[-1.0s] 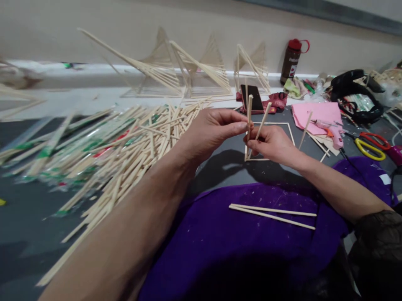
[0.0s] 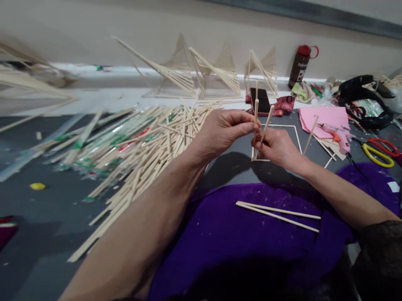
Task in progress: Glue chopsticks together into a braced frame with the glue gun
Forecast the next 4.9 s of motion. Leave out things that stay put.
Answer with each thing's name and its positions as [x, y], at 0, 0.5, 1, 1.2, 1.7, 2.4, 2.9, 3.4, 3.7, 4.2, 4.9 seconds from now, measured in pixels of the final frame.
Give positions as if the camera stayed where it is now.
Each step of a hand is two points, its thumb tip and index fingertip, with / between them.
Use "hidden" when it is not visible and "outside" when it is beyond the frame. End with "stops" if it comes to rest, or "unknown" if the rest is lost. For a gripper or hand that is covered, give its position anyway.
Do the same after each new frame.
wooden chopstick: [264, 130] [263, 132] [258, 131] [256, 129] [247, 127] [250, 126] [259, 125] [258, 128] [262, 130] stops
wooden chopstick: [255, 126] [255, 130] [252, 127] [252, 124] [244, 124] [248, 127] [249, 123] [250, 124] [254, 125] [256, 124] [257, 124]
left hand: [261, 125]/[257, 128] [259, 127]/[256, 130] [261, 120]/[258, 103] [269, 124]/[264, 107] [261, 119]/[255, 108] [258, 114]/[245, 100] [266, 121]/[265, 117] [266, 122]/[266, 121] [268, 120]/[268, 120] [269, 120]/[268, 119] [270, 121]/[271, 121]
right hand: [255, 143]/[253, 151] [256, 142]/[252, 149] [253, 143]/[252, 152] [252, 141]/[251, 150] [250, 141]/[245, 144] [252, 141]/[247, 147] [252, 140]/[249, 148] [257, 143]/[257, 147] [312, 100]/[310, 110] [314, 111]/[313, 111] [305, 124]/[306, 127]

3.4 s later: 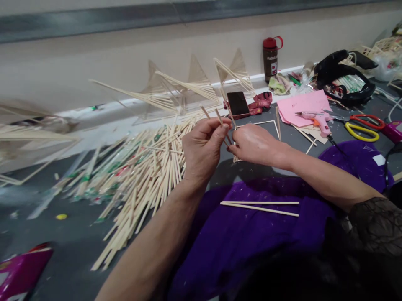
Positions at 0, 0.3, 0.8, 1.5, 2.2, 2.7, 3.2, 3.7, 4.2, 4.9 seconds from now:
wooden chopstick: [225, 131] [227, 132] [228, 131] [231, 131] [234, 129] [243, 129] [252, 129] [255, 128] stops
wooden chopstick: [216, 129] [218, 129] [219, 128] [223, 127] [226, 128] [235, 123] [244, 124] [248, 123] stops
left hand: [228, 124]/[230, 123] [230, 122]/[232, 121] [230, 122]/[232, 121] [233, 122]/[237, 122] [237, 121]/[241, 121] [248, 122]/[251, 123] [257, 122]/[260, 125] [261, 123]/[263, 126] stops
right hand: [228, 146]/[232, 148] [258, 94]/[258, 104] [275, 102]/[275, 102] [272, 117]/[273, 120] [266, 121]/[269, 122] [266, 123]/[268, 120] [265, 122]/[267, 122] [268, 121]/[269, 122] [264, 118]/[260, 119] [266, 107]/[264, 115]

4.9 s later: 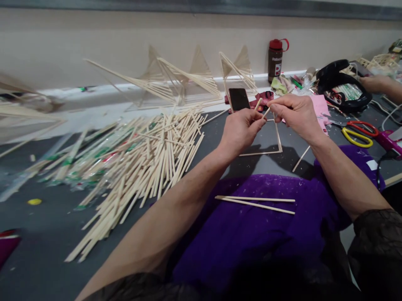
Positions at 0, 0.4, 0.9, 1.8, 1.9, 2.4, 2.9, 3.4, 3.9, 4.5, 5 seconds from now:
wooden chopstick: [249, 122] [254, 140] stops
left hand: [262, 122]/[265, 124] [257, 126]/[258, 124] [259, 119]/[262, 117] [268, 116]/[270, 106] [268, 115]/[271, 106] [272, 114]/[272, 110] [272, 109]/[275, 109] stops
right hand: [269, 105]/[266, 113] [269, 104]/[269, 115] [270, 104]/[269, 115] [268, 109]/[264, 114] [268, 111]/[264, 115] [269, 116]/[266, 120] [268, 114]/[269, 121] [268, 114]/[267, 120] [270, 122]/[268, 124] [356, 100]/[360, 107] [316, 129]/[322, 134]

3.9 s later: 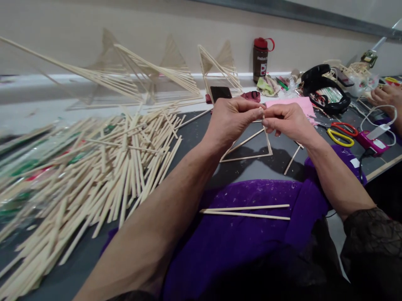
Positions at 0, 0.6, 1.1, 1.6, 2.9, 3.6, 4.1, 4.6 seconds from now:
pink glue gun: hidden [305, 123] [304, 122] [311, 104] [302, 128] [295, 127] [295, 126] [298, 128]
left hand: [263, 113]/[265, 114] [264, 113]/[265, 113] [263, 112]/[263, 113] [264, 113]/[264, 113] [268, 119]/[266, 124] stops
right hand: [260, 124]/[258, 127] [343, 104]/[346, 110] [304, 131]/[310, 135] [312, 119]/[314, 116] [298, 151]/[295, 139] [294, 150]/[294, 126] [294, 149]/[294, 125] [297, 152]/[294, 136]

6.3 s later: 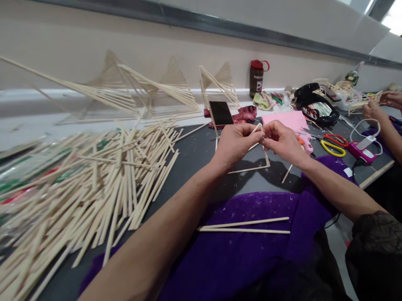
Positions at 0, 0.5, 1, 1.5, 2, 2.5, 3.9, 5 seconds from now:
wooden chopstick: [250, 150] [250, 150] [250, 150] [250, 150] [250, 150] [250, 150] [250, 150] [240, 155]
left hand: [264, 135]/[265, 138] [259, 132]/[262, 136] [256, 134]/[261, 137] [260, 135]/[262, 141] [258, 133]/[260, 136] [259, 134]/[261, 137] [232, 119]/[234, 117] [245, 150]/[247, 150]
right hand: [254, 141]/[262, 136] [254, 141]/[262, 136] [255, 142]/[263, 140] [257, 140]/[265, 139] [258, 141]/[264, 139] [260, 140]/[264, 139] [289, 122]/[291, 123] [289, 140]/[293, 143]

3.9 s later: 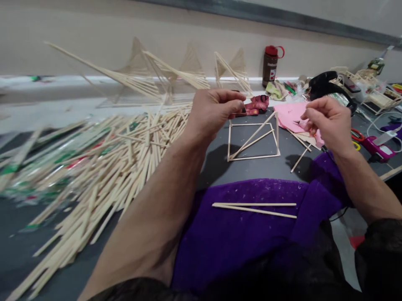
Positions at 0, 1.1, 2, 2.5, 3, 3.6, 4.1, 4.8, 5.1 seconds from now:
wooden chopstick: [252, 144] [250, 141] [234, 125] [231, 125] [230, 124] [229, 125] [230, 125] [226, 119] [227, 122]
left hand: [245, 104]/[247, 103] [256, 138]/[257, 138] [243, 128]/[244, 125] [241, 127]/[242, 124] [240, 127]/[243, 125] [238, 128]/[241, 126] [241, 129]/[243, 127] [238, 130]/[238, 128] [241, 119]/[242, 117]
right hand: [302, 109]/[304, 111] [301, 130]/[304, 132] [301, 136]/[303, 138] [283, 159]/[284, 163] [252, 181]/[256, 182] [252, 182]/[254, 183] [253, 179]/[257, 181] [234, 96]/[235, 93] [240, 95]/[238, 94]

